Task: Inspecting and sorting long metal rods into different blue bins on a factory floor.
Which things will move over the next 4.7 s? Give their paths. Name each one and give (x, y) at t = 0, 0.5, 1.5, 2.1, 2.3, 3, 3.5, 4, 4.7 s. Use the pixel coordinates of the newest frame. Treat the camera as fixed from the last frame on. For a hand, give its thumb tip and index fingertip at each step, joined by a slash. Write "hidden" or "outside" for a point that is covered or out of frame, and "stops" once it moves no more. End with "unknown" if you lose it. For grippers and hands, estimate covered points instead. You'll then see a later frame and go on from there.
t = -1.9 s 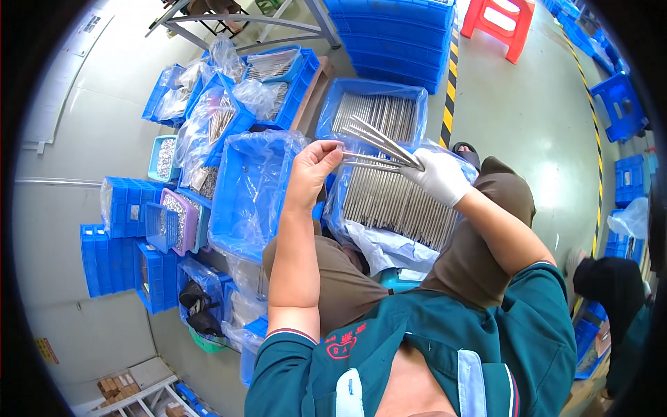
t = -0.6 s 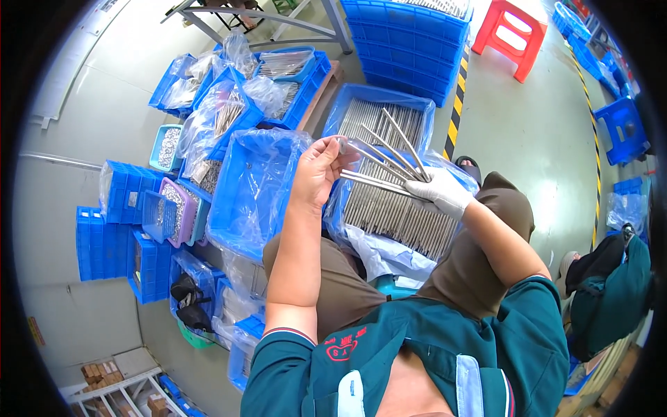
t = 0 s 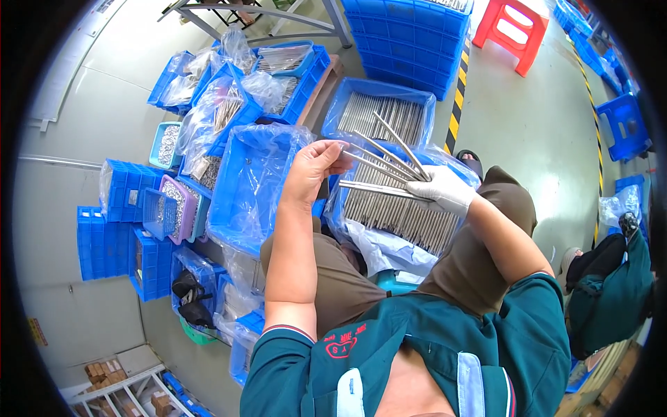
bunch of steel rods: (390, 173) (390, 177) (390, 184) (391, 192) (386, 194) (388, 197) (387, 200) (383, 215) (383, 220)
single steel rod: (402, 144) (401, 147) (397, 151) (398, 159) (391, 160) (390, 167) (389, 170) (382, 184) (384, 188)
small metal ring gauge: (343, 149) (348, 156) (347, 154) (343, 155) (342, 156) (352, 160) (348, 159) (344, 158) (350, 161)
left hand: (336, 144)/(345, 146) (351, 162)/(357, 149) (344, 148)/(351, 151) (329, 145)/(336, 144) (339, 148)/(346, 149) (355, 160)/(356, 153) (311, 138)/(318, 138) (343, 155)/(350, 151) (351, 160)/(357, 153)
right hand: (407, 184)/(407, 187) (406, 187)/(407, 192) (408, 182)/(408, 177) (408, 189)/(410, 189) (405, 193)/(408, 193) (402, 196)/(410, 196) (401, 200)/(408, 199) (396, 212)/(403, 212) (394, 215)/(402, 216)

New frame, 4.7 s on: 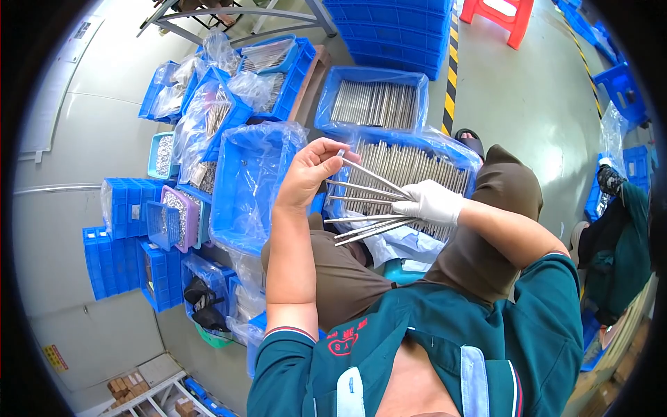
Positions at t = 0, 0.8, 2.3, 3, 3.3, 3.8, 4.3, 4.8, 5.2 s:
bunch of steel rods: (381, 212) (390, 140) (381, 104) hidden hidden hidden hidden hidden hidden
single steel rod: (379, 179) (313, 132) (314, 148) (345, 130) (368, 140) (349, 128) (335, 155) (340, 173) (375, 199)
small metal ring gauge: (341, 155) (256, 149) (265, 152) hidden hidden hidden (388, 130) (383, 148) (403, 178)
left hand: (341, 155)/(347, 146) (245, 145)/(260, 142) (254, 152)/(270, 149) (302, 130)/(312, 132) (329, 134)/(335, 132) (322, 122)/(341, 107) (368, 140)/(355, 146) (375, 155)/(361, 165) (386, 192)/(377, 206)
right hand: (392, 205)/(402, 205) (390, 148)/(398, 151) (380, 111)/(384, 111) (356, 135)/(366, 132) (376, 144)/(390, 146) (358, 133)/(370, 154) (376, 106)/(384, 139) (381, 136)/(387, 155) (401, 194)/(396, 178)

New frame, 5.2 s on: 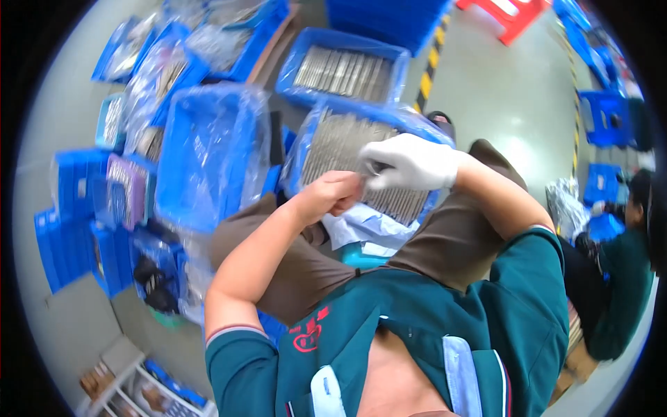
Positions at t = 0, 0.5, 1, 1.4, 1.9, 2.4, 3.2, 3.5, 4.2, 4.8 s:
single steel rod: (339, 188) (300, 162) (328, 193) (301, 173) (321, 187) (301, 172) (309, 195) (326, 215) (292, 154) (372, 102)
small metal ring gauge: (373, 167) (340, 142) (357, 173) (356, 173) (356, 173) (362, 169) hidden hidden hidden (319, 119)
left hand: (352, 180)/(340, 195) (340, 144)/(321, 151) (341, 187)/(329, 199) (345, 164)/(326, 169) (350, 178)/(344, 186) (349, 173)/(330, 176) (353, 201)/(332, 202) (359, 213)/(345, 222) (282, 138)/(292, 155) (326, 119)/(323, 109)
right hand: (371, 185)/(365, 165) (345, 135)/(344, 152) (363, 197)/(356, 178) (355, 148)/(356, 164) (358, 183)/(338, 148) (355, 147)/(358, 185) (361, 200)/(371, 211) (378, 209)/(381, 205) (365, 177)/(364, 177) (367, 102)/(372, 110)

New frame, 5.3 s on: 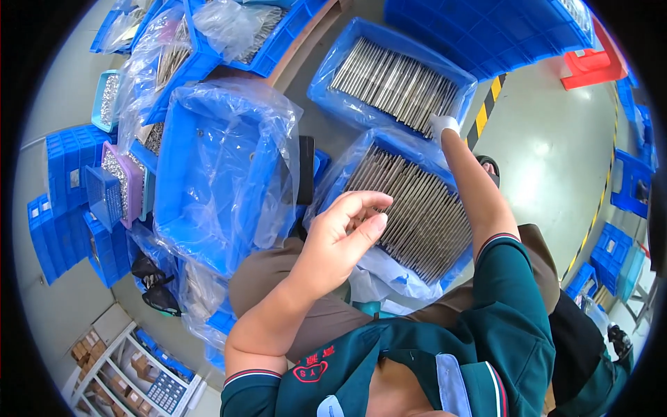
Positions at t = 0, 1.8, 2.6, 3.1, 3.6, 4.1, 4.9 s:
small metal ring gauge: (365, 216) (275, 205) (238, 214) (285, 198) (301, 197) (319, 195) (347, 204)
bunch of steel rods: hidden (388, 197) (383, 166) (400, 229) (453, 266) (413, 222) (415, 226)
left hand: (382, 223)/(387, 203) (260, 178)/(294, 176) (212, 195)/(238, 194) (282, 191)/(296, 188) (360, 197)/(384, 202) (300, 178)/(326, 167) (342, 200)/(354, 193)
right hand: (433, 116)/(432, 123) (390, 197)/(395, 187) (387, 182)/(393, 180) (416, 196)/(406, 202) (410, 272)/(405, 264) (424, 266)/(436, 249) (442, 256)/(452, 247)

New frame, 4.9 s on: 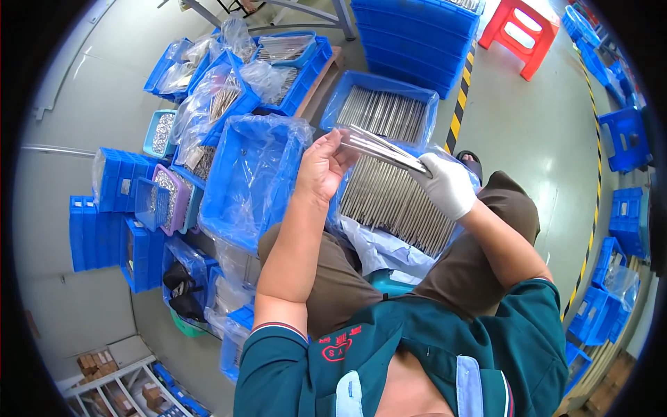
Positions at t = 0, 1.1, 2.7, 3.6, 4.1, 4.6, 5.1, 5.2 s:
small metal ring gauge: (340, 138) hidden hidden hidden hidden (419, 168) stops
bunch of steel rods: (386, 151) (385, 166) (407, 125) (422, 122) (417, 137) (419, 131) (403, 146) (401, 165)
single steel rod: hidden hidden (373, 189) (368, 182) (388, 212) (359, 182) (380, 209) (386, 224)
left hand: (335, 132)/(343, 133) (346, 146)/(347, 149) (396, 176)/(385, 186) (401, 173)/(387, 180) (407, 190)/(396, 213) (396, 176)/(382, 181) (400, 191)/(394, 210) (403, 202)/(391, 224)
right hand: (412, 172)/(420, 168) (413, 179)/(423, 179) (411, 156)/(418, 163) (412, 162)/(417, 159) (419, 177)/(416, 169) (419, 154)/(422, 169) (409, 178)/(414, 173) (410, 193)/(415, 184)

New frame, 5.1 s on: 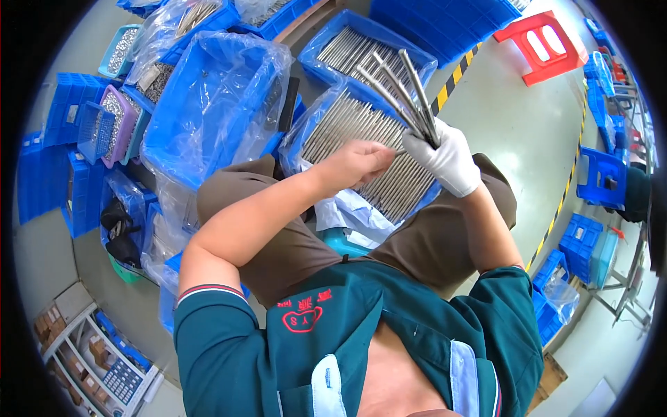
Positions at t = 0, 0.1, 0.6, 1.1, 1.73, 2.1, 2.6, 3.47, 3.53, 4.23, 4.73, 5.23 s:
small metal ring gauge: (415, 133) (415, 133) (414, 134) (414, 133) (414, 132) (413, 135) (411, 139) (402, 145) (401, 148) (393, 177) (388, 184) (383, 190)
bunch of steel rods: (409, 104) (403, 124) (429, 92) (414, 88) (433, 89) (429, 87) (441, 94) (409, 111) (408, 105) (400, 132) (352, 178) (394, 131)
single steel rod: (363, 167) (368, 186) (343, 130) (347, 146) (348, 130) (344, 129) (369, 172) (335, 136) (336, 143) (318, 162) (328, 206) (305, 185)
left hand: (391, 152)/(378, 170) (394, 166)/(374, 188) (391, 136)/(369, 137) (390, 136)/(372, 143) (394, 136)/(373, 141) (395, 132)/(376, 134) (395, 142)/(373, 171) (384, 148)/(365, 146) (383, 153)/(364, 152) (369, 179)/(347, 176) (353, 210)/(346, 201) (351, 194)/(329, 192)
right hand: (406, 141)/(412, 136) (406, 159)/(413, 150) (422, 120)/(418, 136) (406, 125)/(408, 128) (421, 125)/(414, 134) (412, 122)/(414, 126) (413, 144)/(405, 125) (407, 129)/(396, 149) (401, 139)/(397, 155) (398, 159)/(395, 191) (380, 213)/(387, 200) (385, 172)/(380, 188)

